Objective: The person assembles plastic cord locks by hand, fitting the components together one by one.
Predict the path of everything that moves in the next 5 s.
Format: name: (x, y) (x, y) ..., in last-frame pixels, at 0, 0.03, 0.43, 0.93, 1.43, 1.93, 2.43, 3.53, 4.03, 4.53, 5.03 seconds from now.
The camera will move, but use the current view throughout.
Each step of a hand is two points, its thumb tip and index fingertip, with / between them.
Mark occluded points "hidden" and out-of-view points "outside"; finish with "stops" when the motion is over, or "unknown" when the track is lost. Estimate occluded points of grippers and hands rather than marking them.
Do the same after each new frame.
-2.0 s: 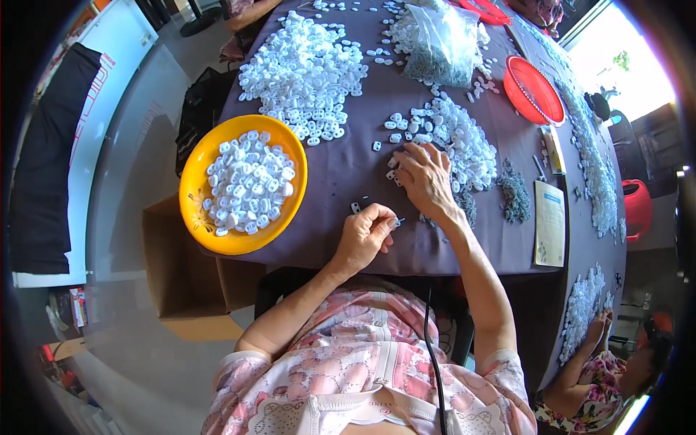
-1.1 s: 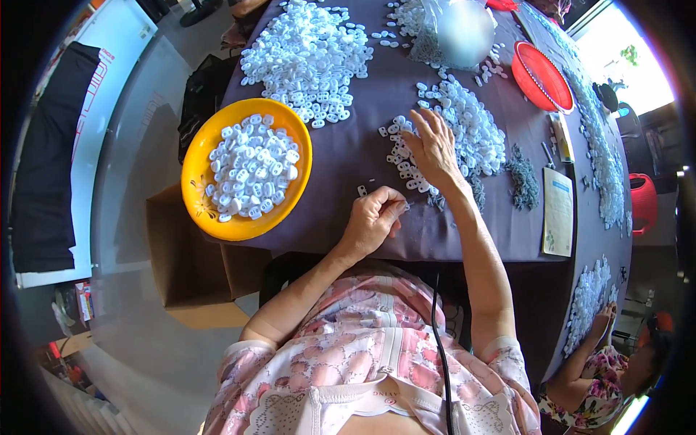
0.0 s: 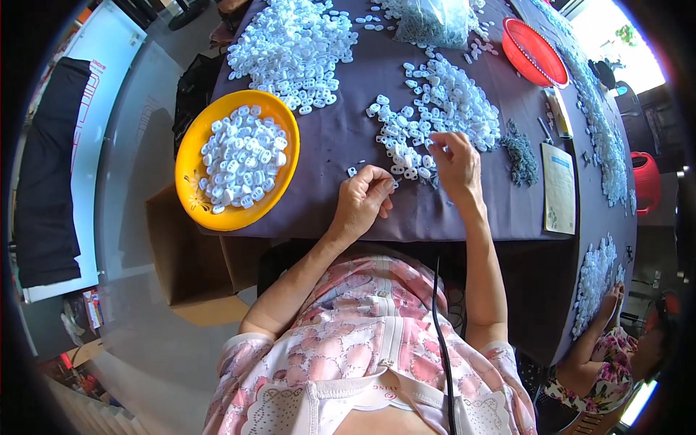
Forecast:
white plastic cord lock body: (393, 185) (393, 185) (392, 181) (400, 187) (399, 187) (401, 188) (403, 190) (406, 195) (400, 191) (401, 192) (403, 202)
white plastic cord lock cover: (428, 142) (429, 143) (420, 159) (408, 182) (406, 182) (413, 184) (419, 186) (414, 187) (408, 189) (408, 192) hidden
left hand: (391, 180)/(391, 184) (391, 180)/(391, 184) (390, 177)/(391, 182) (395, 179)/(398, 180) (394, 181)/(396, 182) (397, 183)/(398, 185) (399, 184)/(399, 189) (404, 190)/(403, 193) (403, 184)/(403, 191) (401, 186)/(404, 189) (398, 198)/(400, 195)
right hand: (432, 144)/(432, 133) (431, 150)/(433, 141) (429, 156)/(431, 153) (418, 179)/(413, 170) (407, 186)/(406, 173) (420, 188)/(419, 178) (422, 188)/(417, 181) (416, 190)/(410, 177) (410, 194)/(408, 182) (408, 200)/(407, 181) (408, 206)/(409, 197)

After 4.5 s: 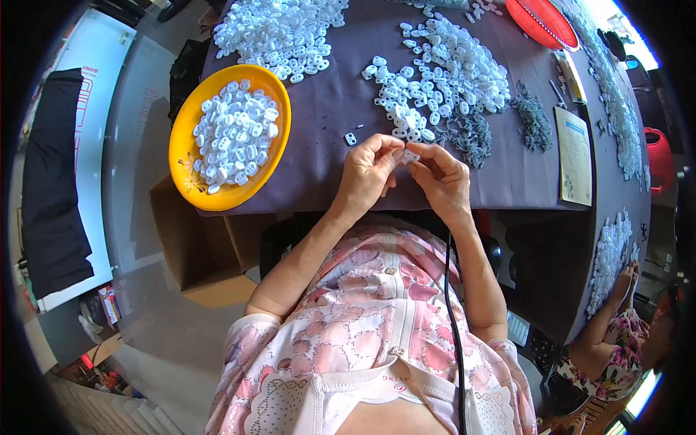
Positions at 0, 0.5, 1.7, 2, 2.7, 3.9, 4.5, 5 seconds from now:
white plastic cord lock body: (403, 158) (406, 169) hidden hidden hidden (386, 164) (377, 166) (269, 134)
left hand: (403, 151)/(406, 154) (401, 164)/(402, 161) (395, 171)/(400, 168) (394, 170)/(397, 169) (395, 168)/(396, 168) (380, 161)/(380, 162) (370, 164)/(370, 168) (267, 140)/(267, 138)
right hand: (411, 165)/(409, 146) (412, 173)/(412, 163) (414, 177)/(410, 173) stops

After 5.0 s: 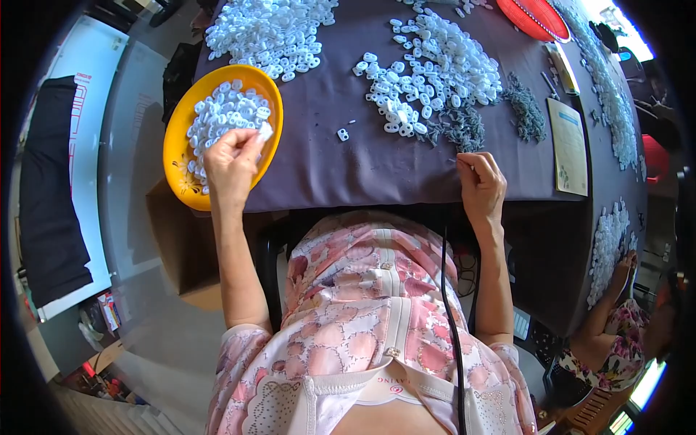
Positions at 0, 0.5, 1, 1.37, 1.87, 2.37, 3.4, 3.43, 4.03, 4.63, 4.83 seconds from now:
white plastic cord lock body: (343, 135) (343, 135) (355, 143) (389, 159) (392, 163) (391, 166) (391, 166) (391, 165) (391, 161) stops
small metal spring: (454, 160) (433, 156) (410, 152) (398, 157) (396, 161) (396, 163) (394, 164) (394, 163) hidden hidden hidden
left hand: (262, 137)/(262, 136) (318, 142)/(316, 136) (354, 144)/(353, 140) (390, 160)/(390, 155) (391, 162)/(392, 155) (392, 165)/(393, 157) (392, 164)/(392, 162) (392, 163)/(392, 162) (391, 161)/(391, 160) (387, 155)/(387, 155) (386, 156)/(387, 156)
right hand: (459, 164)/(461, 158) (451, 158)/(452, 156) (420, 157)/(417, 152) (406, 162)/(403, 155) (404, 165)/(401, 158) (403, 167)/(401, 161) (405, 163)/(404, 153) (405, 162)/(404, 152) (404, 142)/(410, 135) (400, 153)/(403, 144) (409, 162)/(401, 154)

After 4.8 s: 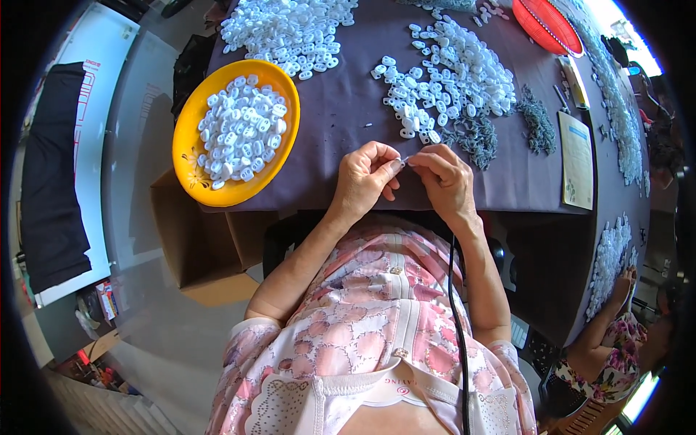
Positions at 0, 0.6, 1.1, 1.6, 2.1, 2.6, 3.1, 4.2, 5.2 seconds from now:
white plastic cord lock cover: hidden hidden (419, 169) (412, 163) (415, 156) (410, 158) (412, 162) hidden hidden
right hand: (421, 167)/(414, 159) (431, 176)/(414, 160) (423, 169)/(424, 166) (415, 164)/(414, 154) (421, 160)/(420, 150) (415, 164)/(414, 154) (416, 169)/(414, 162) (422, 178)/(420, 171) (425, 177)/(430, 167)

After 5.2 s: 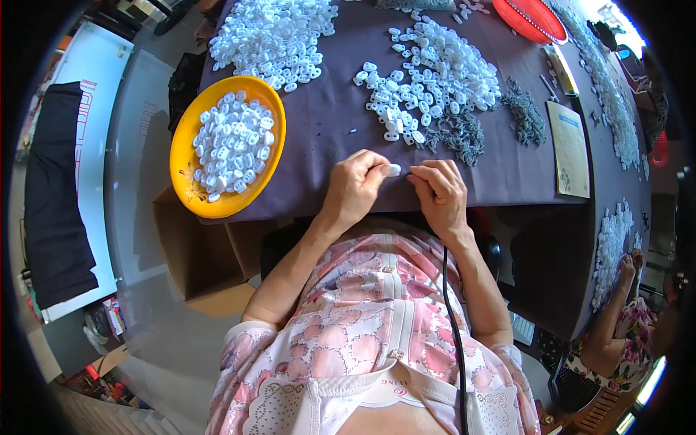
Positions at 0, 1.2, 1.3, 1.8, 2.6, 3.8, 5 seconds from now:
left hand: (386, 165)/(384, 167) (389, 142)/(389, 136) (388, 143)/(387, 137) (386, 157)/(384, 146) (415, 161)/(410, 160) stops
right hand: (413, 178)/(415, 167) (436, 171)/(433, 166) (438, 170)/(436, 165) (429, 165)/(432, 164) (427, 163)/(427, 160) (422, 167)/(431, 155) (437, 161)/(441, 149)

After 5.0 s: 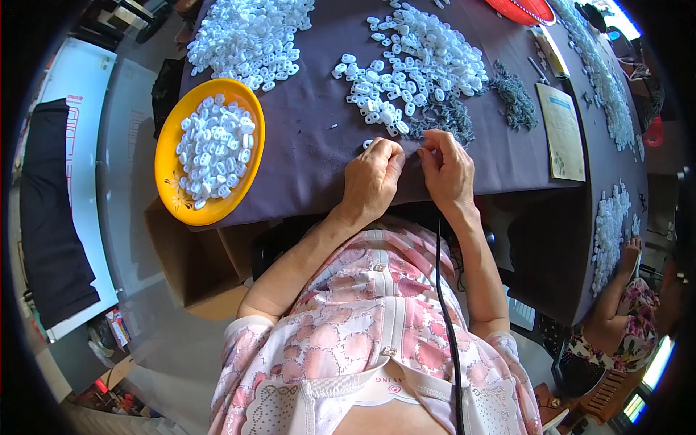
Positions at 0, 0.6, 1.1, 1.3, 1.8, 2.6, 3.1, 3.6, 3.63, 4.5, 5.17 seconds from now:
white plastic cord lock body: (368, 144) (368, 144) (369, 148) (367, 145) (375, 150) (387, 158) stops
small metal spring: hidden (405, 162) hidden hidden hidden (393, 158) stops
left hand: (400, 154)/(396, 153) (377, 151)/(376, 151) (368, 147)/(365, 142) (367, 145)/(363, 140) (394, 134)/(390, 128) (388, 153)/(389, 148) (393, 159)/(396, 157) (389, 154)/(392, 158) stops
right hand: (424, 152)/(428, 139) (411, 163)/(409, 161) (411, 160)/(408, 158) (411, 161)/(408, 159) (409, 165)/(407, 160) (399, 157)/(397, 154) (401, 156)/(399, 153) (402, 155)/(399, 151) (402, 155)/(399, 151) (402, 156)/(397, 156) (400, 157)/(395, 150)

